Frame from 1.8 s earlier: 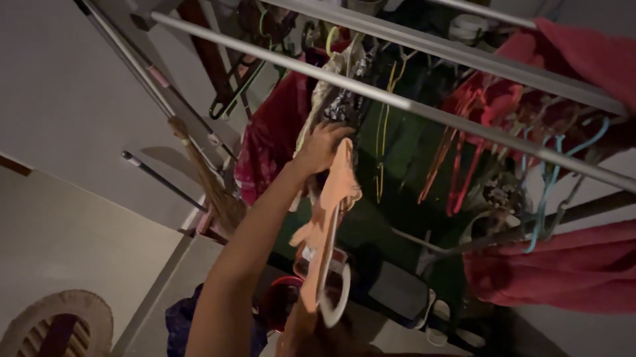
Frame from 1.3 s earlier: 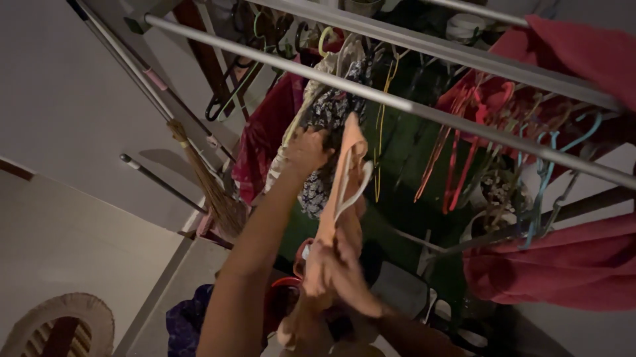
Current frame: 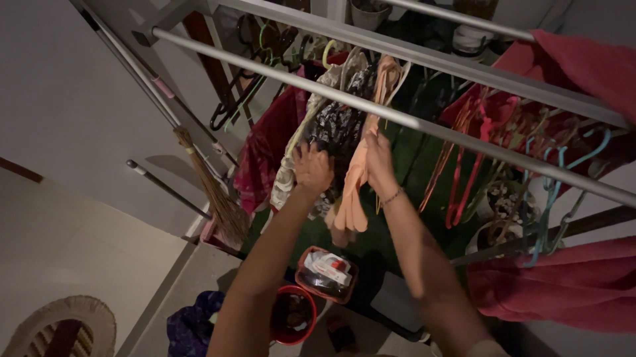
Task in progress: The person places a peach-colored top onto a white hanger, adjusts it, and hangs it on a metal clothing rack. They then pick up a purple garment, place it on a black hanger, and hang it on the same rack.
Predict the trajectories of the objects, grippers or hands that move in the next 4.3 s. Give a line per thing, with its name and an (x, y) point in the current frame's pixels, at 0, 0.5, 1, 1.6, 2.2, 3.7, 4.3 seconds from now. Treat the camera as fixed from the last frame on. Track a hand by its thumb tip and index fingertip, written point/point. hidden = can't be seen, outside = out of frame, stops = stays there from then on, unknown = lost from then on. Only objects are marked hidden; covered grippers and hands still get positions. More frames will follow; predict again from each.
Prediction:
peach top on white hanger: (364, 154) (359, 161) (360, 165) (353, 280) stops
purple patterned garment: (196, 322) (196, 322) (196, 322) (196, 322) (189, 333) outside outside
left hand: (332, 155)/(324, 159) (332, 156)/(330, 159) (319, 189)/(316, 179) (271, 303)/(265, 291) outside outside outside
right hand: (366, 133)/(365, 129) (371, 123)/(369, 120) (352, 157)/(378, 143) (262, 292)/(262, 269) (252, 356)/(245, 345) outside outside

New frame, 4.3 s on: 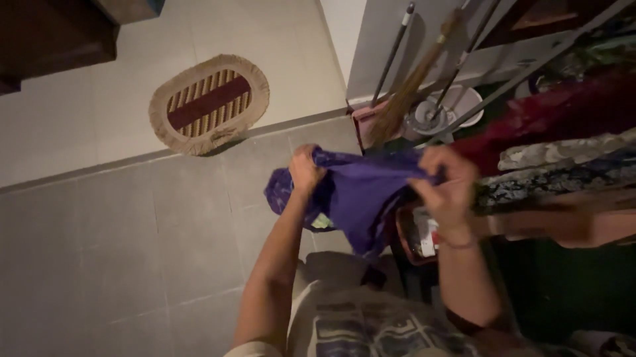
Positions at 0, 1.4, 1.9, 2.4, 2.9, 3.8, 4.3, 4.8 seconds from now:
purple patterned garment: (353, 193) (436, 178) (426, 166) (416, 190) (413, 195) (428, 192) (415, 182) (420, 176)
left hand: (322, 170)/(319, 153) (397, 225)/(407, 192) (364, 143)/(373, 151) (428, 136)/(418, 126) (452, 164)/(435, 154) (432, 151)/(429, 141) (435, 148)/(425, 133) (458, 140)/(447, 127)
right hand: (406, 174)/(429, 176) (454, 151)/(476, 131) (496, 137)/(500, 139) (474, 173)/(474, 165) (414, 192)/(415, 182) (440, 149)/(444, 147) (451, 153)/(470, 137) (428, 154)/(428, 134)

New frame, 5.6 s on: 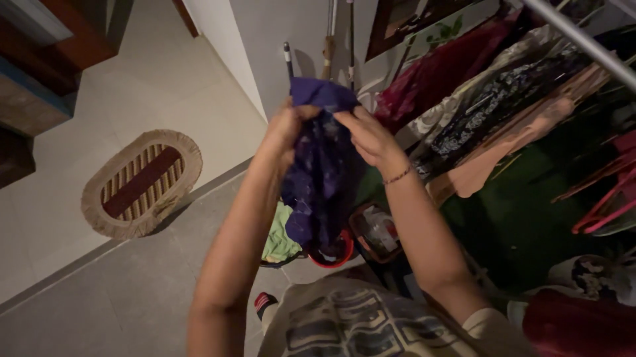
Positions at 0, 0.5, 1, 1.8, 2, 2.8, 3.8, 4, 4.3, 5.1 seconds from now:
purple patterned garment: (320, 164) (311, 145) (285, 136) (291, 151) (300, 151) (317, 141) (288, 161) (289, 166) (292, 179) (296, 177)
left hand: (323, 109)/(317, 96) (297, 92)/(292, 86) (257, 115)/(255, 82) (272, 109)/(269, 78) (252, 119)/(240, 91) (259, 142)/(258, 148) (278, 99)/(272, 108) (290, 125)/(282, 114) (301, 158)/(279, 136) (298, 156)/(281, 142)
right hand: (329, 107)/(346, 103) (349, 91)/(356, 79) (499, 39)/(520, 19) (315, 92)/(303, 90) (323, 85)/(319, 66) (404, 62)/(409, 48) (308, 153)/(307, 142) (308, 158)/(307, 147) (339, 176)/(337, 167) (351, 195)/(350, 188)

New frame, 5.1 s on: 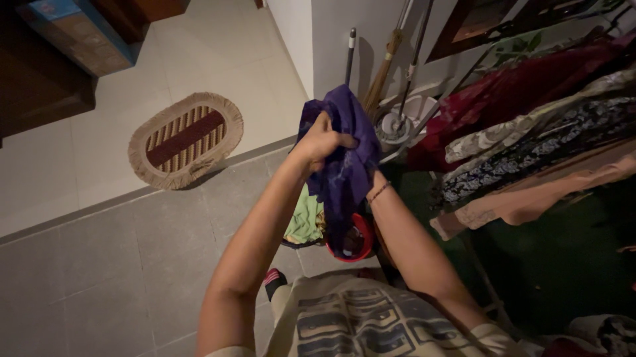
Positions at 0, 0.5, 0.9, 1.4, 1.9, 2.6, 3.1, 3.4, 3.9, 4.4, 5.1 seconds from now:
purple patterned garment: (343, 164) (346, 170) (340, 168) (343, 156) (347, 134) (373, 189) (390, 168) (394, 171) (429, 178) (459, 188) (447, 179)
left hand: (356, 143)/(341, 125) (362, 148)/(350, 131) (357, 136)/(347, 126) (285, 112)/(289, 108) (390, 97)/(369, 97) (348, 141)/(341, 107) (347, 107)/(350, 114) (393, 79)/(387, 102) (428, 166)/(451, 105) (461, 151)/(425, 156) (523, 116)/(503, 127)
right hand: (391, 193)/(392, 186) (363, 164)/(364, 158) (366, 170)/(368, 164) (563, 171)/(570, 139) (355, 180)/(384, 137) (392, 105)/(383, 108) (428, 136)/(450, 105) (454, 159)/(460, 146) (516, 151)/(515, 145) (541, 136)/(543, 125) (592, 124)/(607, 130)

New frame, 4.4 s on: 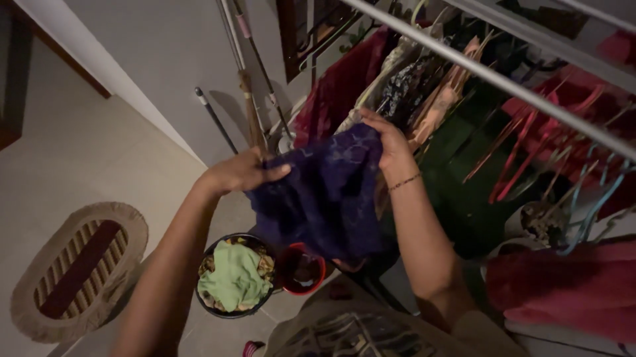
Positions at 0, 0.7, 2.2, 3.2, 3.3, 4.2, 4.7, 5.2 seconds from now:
purple patterned garment: (323, 193) (314, 190) (322, 192) (309, 190) (301, 194) (254, 216) (244, 219) (244, 221)
black hanger: hidden hidden (421, 86) (380, 159) (375, 182) (325, 204) (313, 197) (307, 203)
left hand: (294, 170)/(276, 185) (337, 115)/(332, 128) (342, 122)/(337, 137) (317, 131)/(315, 136) (304, 136)/(302, 140) (242, 186)/(250, 162) (232, 189)/(247, 173) (244, 202)/(257, 177)
right hand: (363, 122)/(361, 112) (399, 92)/(413, 91) (406, 100)/(413, 92) (362, 195)/(363, 198) (362, 224)/(365, 225) (360, 232)/(350, 231) (347, 220)/(329, 201) (350, 231)/(352, 241)

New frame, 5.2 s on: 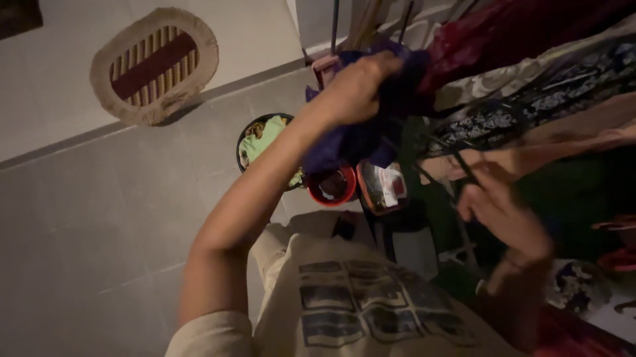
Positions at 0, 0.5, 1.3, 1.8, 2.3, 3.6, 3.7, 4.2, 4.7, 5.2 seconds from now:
purple patterned garment: (358, 114) (351, 107) (345, 104) (340, 89) (336, 86) (452, 85) (452, 90) (498, 81) (514, 61) (486, 74)
black hanger: (437, 134) (422, 96) (417, 87) (394, 54) (370, 4) hidden hidden hidden hidden hidden
left hand: (371, 92)/(404, 72) (399, 88)/(393, 72) (372, 49)/(384, 52) (345, 25)/(361, 19) (312, 9)/(320, 19) (484, 35)/outside (483, 46)/outside (467, 59)/(495, 2) (469, 50)/outside (438, 74)/(436, 49)
right hand: (469, 192)/(460, 203) (437, 133)/(413, 129) (390, 76)/(392, 69) (451, 57)/(447, 60) (442, 77)/(443, 61) (553, 68)/(556, 70) (565, 71)/(562, 76) (618, 65)/(616, 71) outside/(634, 54) (614, 55)/(621, 57)

